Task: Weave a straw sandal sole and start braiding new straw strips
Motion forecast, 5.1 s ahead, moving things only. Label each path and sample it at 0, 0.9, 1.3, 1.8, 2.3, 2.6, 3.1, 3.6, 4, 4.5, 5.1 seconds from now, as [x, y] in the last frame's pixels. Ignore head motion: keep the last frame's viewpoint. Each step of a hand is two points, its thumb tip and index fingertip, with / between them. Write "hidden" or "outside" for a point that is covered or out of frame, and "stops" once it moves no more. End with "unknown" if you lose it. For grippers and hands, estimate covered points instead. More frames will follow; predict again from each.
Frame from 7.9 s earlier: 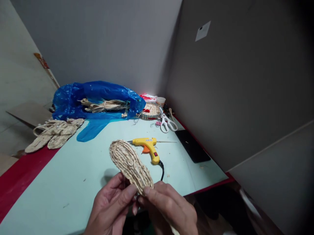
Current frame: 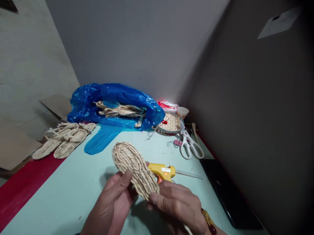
woven straw sandal sole: [135, 170] [135, 165] [141, 168] [147, 172] [152, 175] [150, 174] [146, 177] [146, 182] [142, 176] [143, 176] [145, 181]
left hand: [138, 171]/[142, 162] [148, 178]/[150, 177] [152, 184]/[154, 184] [157, 192]/[155, 191] [153, 190]/[160, 191] [148, 189]/[157, 181] [159, 193]/[154, 204] [159, 196]/[157, 205] [156, 187]/[151, 201] [156, 190]/[150, 200] [159, 195]/[158, 199]

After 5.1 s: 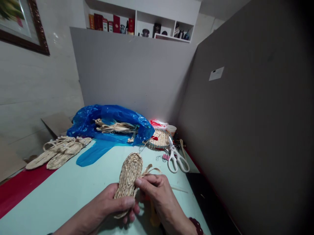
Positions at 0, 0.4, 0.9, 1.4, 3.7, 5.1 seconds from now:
woven straw sandal sole: [128, 183] [121, 194] [119, 201] [118, 201] [111, 182] hidden
left hand: [138, 194]/[139, 203] [131, 181]/[135, 177] [130, 188]/[134, 184] [132, 194]/[134, 190] [127, 177]/[121, 186] unknown
right hand: [134, 179]/[141, 200] [131, 187]/[130, 200] [131, 194]/[138, 190] [132, 191]/[138, 193] [171, 158]/[171, 152] unknown

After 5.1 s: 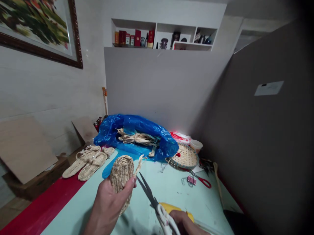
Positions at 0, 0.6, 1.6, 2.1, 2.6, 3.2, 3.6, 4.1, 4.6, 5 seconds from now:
woven straw sandal sole: hidden [133, 188] [131, 186] [137, 194] [134, 193] [123, 194] [134, 208] [153, 213] [152, 210] [148, 210]
white-handled scissors: hidden hidden [166, 231] outside outside [191, 189] [194, 189] stops

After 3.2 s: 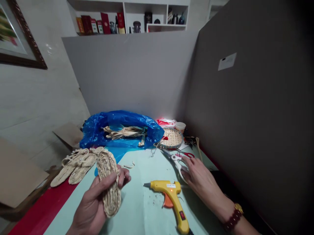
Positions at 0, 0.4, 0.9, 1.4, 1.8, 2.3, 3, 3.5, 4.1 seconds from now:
woven straw sandal sole: [109, 183] [124, 191] [142, 190] [141, 189] [139, 190] [138, 189] [134, 187] [138, 187] [142, 198]
left hand: [120, 171]/[120, 170] [133, 177]/[133, 170] [141, 178]/[144, 173] [148, 178]/[144, 172] [150, 181]/[149, 175] [146, 178]/[147, 172] [141, 178]/[142, 171] [137, 176]/[140, 171] [144, 185]/[146, 187]
right hand: [186, 170]/[181, 159] [161, 179]/[157, 175] [152, 191]/[152, 190] [153, 190]/[146, 196] [154, 197]/[147, 199] [154, 195]/[146, 196] [148, 197]/[142, 199] [150, 197]/[142, 199] [161, 196]/[150, 198]

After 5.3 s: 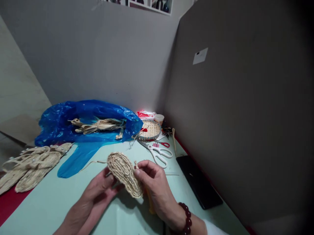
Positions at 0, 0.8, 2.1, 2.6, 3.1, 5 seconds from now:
woven straw sandal sole: [125, 174] [113, 183] [68, 166] [84, 168] [83, 168] outside
white-handled scissors: [156, 152] [156, 152] [148, 168] [137, 184] [137, 185] outside
left hand: [120, 171]/[122, 159] [123, 177]/[124, 175] [78, 166]/[80, 157] [89, 169]/[93, 157] [89, 171]/[95, 157] outside
right hand: [132, 172]/[135, 171] [142, 163]/[142, 164] [149, 173]/[147, 161] [133, 219]/[133, 180] [132, 212]/[134, 179] outside

